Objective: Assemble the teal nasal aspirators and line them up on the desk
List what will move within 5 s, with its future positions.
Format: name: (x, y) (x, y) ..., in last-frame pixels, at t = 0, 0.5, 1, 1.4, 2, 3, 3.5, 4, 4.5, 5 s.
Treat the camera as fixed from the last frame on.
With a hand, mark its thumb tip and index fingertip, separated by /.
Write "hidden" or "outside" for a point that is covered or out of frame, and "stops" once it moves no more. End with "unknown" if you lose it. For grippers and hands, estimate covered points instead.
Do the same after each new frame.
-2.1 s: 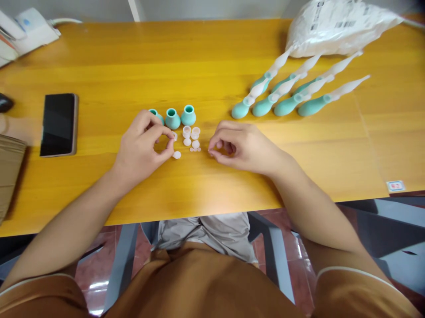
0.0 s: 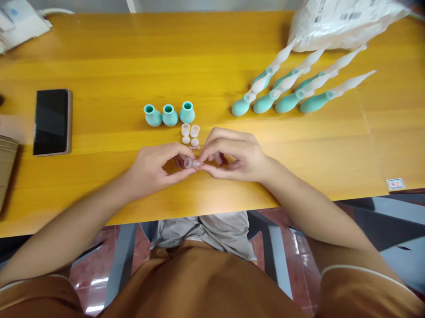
clear plastic connector: (191, 163) (191, 164) (192, 162) (191, 162) (193, 164) (181, 153) (184, 148) (192, 163) (199, 154) (198, 151)
left hand: (196, 168)/(194, 164) (196, 169)/(195, 167) (198, 170)/(195, 163) (197, 170)/(193, 163) (199, 172)/(194, 164) (192, 155)/(171, 154) (192, 155)/(181, 147) (196, 169)/(191, 162) (174, 160)/(178, 157) (181, 159)/(180, 153)
right hand: (199, 169)/(200, 164) (197, 174)/(199, 166) (200, 174)/(199, 161) (199, 174)/(198, 164) (199, 178)/(198, 167) (219, 130)/(214, 132) (200, 156)/(194, 141) (195, 174)/(194, 161) (200, 160)/(201, 153) (197, 160)/(195, 151)

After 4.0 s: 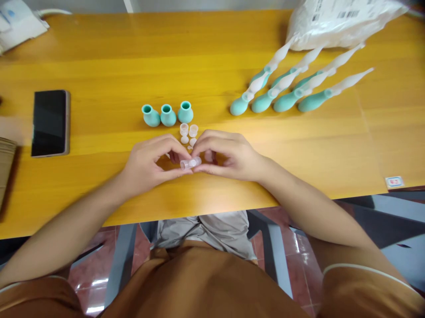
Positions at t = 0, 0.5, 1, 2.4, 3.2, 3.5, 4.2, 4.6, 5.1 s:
clear plastic connector: (191, 163) (198, 154) (196, 151) (200, 157) (200, 158) (199, 160) (200, 154) stops
white tapered nozzle: hidden (171, 155) (178, 153) (185, 158) (186, 159) (186, 161) (183, 154) stops
left hand: (195, 169)/(189, 162) (173, 160)/(177, 157) (180, 159)/(178, 153) (192, 164)/(183, 161) (191, 164)/(184, 164) (195, 170)/(189, 171) (193, 159)/(184, 153) (191, 160)/(182, 158) (190, 162)/(184, 161)
right hand: (194, 174)/(192, 161) (198, 160)/(199, 153) (196, 160)/(193, 151) (202, 159)/(197, 160) (202, 163)/(193, 158) (199, 168)/(196, 165) (199, 164)/(192, 155) (200, 167)/(196, 161) (198, 167)/(195, 159)

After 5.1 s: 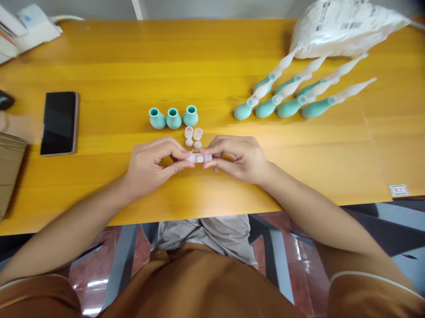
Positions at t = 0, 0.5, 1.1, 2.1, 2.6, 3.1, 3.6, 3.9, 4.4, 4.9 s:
clear plastic connector: (204, 158) (203, 158) (203, 158) (202, 162) (204, 158) (204, 158) (207, 156) (212, 154) (208, 155) (204, 151)
white tapered nozzle: (191, 158) (191, 159) (191, 159) (189, 165) (207, 158) (210, 158) (218, 152) (232, 150) (226, 151) (221, 151)
teal rubber bulb: (157, 119) (157, 119) (157, 119) (157, 119) (157, 119) (156, 119) (167, 136) (176, 151) (182, 157) (180, 152)
left hand: (195, 164)/(189, 163) (195, 166)/(189, 166) (194, 166)/(189, 167) (196, 168)/(197, 164) (144, 116)/(132, 94) (162, 126)/(151, 109) unknown
right hand: (203, 170)/(200, 161) (202, 169)/(200, 162) (202, 172)/(201, 162) (197, 170)/(196, 163) (201, 164)/(198, 158) (203, 163)/(201, 158) (205, 165)/(206, 157) (208, 165)/(212, 155) (208, 163)/(206, 154) (205, 164)/(205, 153)

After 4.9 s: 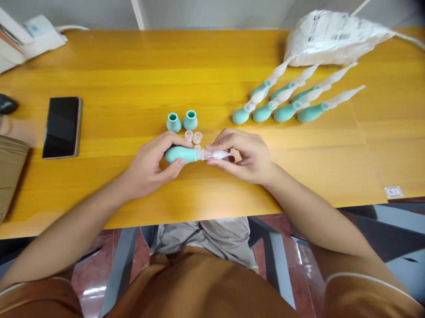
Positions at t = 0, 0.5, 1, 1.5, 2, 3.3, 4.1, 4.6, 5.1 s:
clear plastic connector: (204, 155) (205, 154) (205, 157) (206, 156) (206, 159) (202, 153) (206, 151) (193, 159) (213, 59)
white tapered nozzle: (220, 155) (220, 154) (219, 156) (218, 156) (218, 158) (212, 151) (219, 145) (208, 155) (219, 25)
teal rubber bulb: (181, 155) (182, 155) (185, 158) (185, 159) (187, 160) (182, 155) (185, 158) (177, 161) (212, 80)
left hand: (185, 160)/(189, 152) (192, 160)/(192, 152) (196, 169)/(196, 154) (194, 169)/(198, 155) (199, 172)/(197, 159) (194, 163)/(195, 151) (197, 173)/(197, 149) (186, 164)/(190, 152) (223, 83)/(207, 66)
right hand: (205, 166)/(205, 156) (208, 162)/(202, 155) (207, 167)/(205, 158) (205, 167)/(199, 161) (205, 168)/(205, 168) (213, 154)/(199, 151) (213, 155)/(204, 146) (222, 160)/(211, 160) (201, 184)/(218, 188)

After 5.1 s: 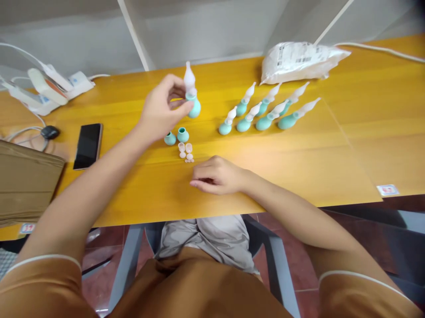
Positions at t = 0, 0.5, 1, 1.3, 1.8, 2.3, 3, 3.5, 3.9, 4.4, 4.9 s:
clear plastic connector: (191, 94) (224, 104) stops
white tapered nozzle: (189, 77) (227, 96) stops
teal rubber bulb: (193, 107) (221, 112) stops
teal rubber bulb: (170, 139) (170, 139) (170, 139) (170, 139) (170, 139) (170, 139) (169, 143) (168, 149) (172, 155) (170, 153) (168, 153)
left hand: (201, 108)/(190, 97) (217, 114)/(222, 104) (215, 114)/(222, 103) (216, 115)/(225, 102) (163, 122)/(158, 116) (170, 144)/(167, 128) (169, 148)/(171, 141) (169, 153)/(172, 147) (175, 160)/(177, 153) (172, 158)/(175, 152) (172, 158)/(175, 147)
right hand: (189, 184)/(205, 188) (188, 191)/(201, 194) (188, 191)/(201, 193) (189, 190)/(201, 192) (196, 175)/(197, 180) (198, 157)/(205, 165) (210, 152)/(205, 156) (201, 161)/(199, 161) (195, 165)/(195, 161) (191, 162)/(195, 160) (194, 155)/(190, 152)

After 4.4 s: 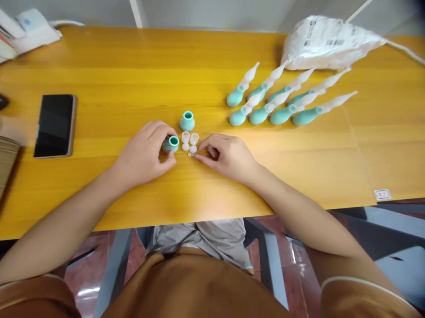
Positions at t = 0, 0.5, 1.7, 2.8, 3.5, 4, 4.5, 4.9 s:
white tapered nozzle: (193, 149) (193, 149) (193, 170) (188, 166) (188, 166) (194, 168) stops
left hand: (172, 150)/(175, 142) (172, 149)/(177, 136) (200, 181)/(194, 174) (186, 167)/(194, 165) (187, 169)/(196, 166) (195, 173)/(199, 169) (201, 175)/(200, 169) (202, 173)/(201, 170)
right hand: (193, 156)/(199, 153) (199, 148)/(195, 144) (194, 178)/(199, 176) (213, 162)/(211, 163) (214, 164)/(211, 168) (206, 172)/(206, 169) (203, 175)/(201, 170) (202, 175)/(200, 170)

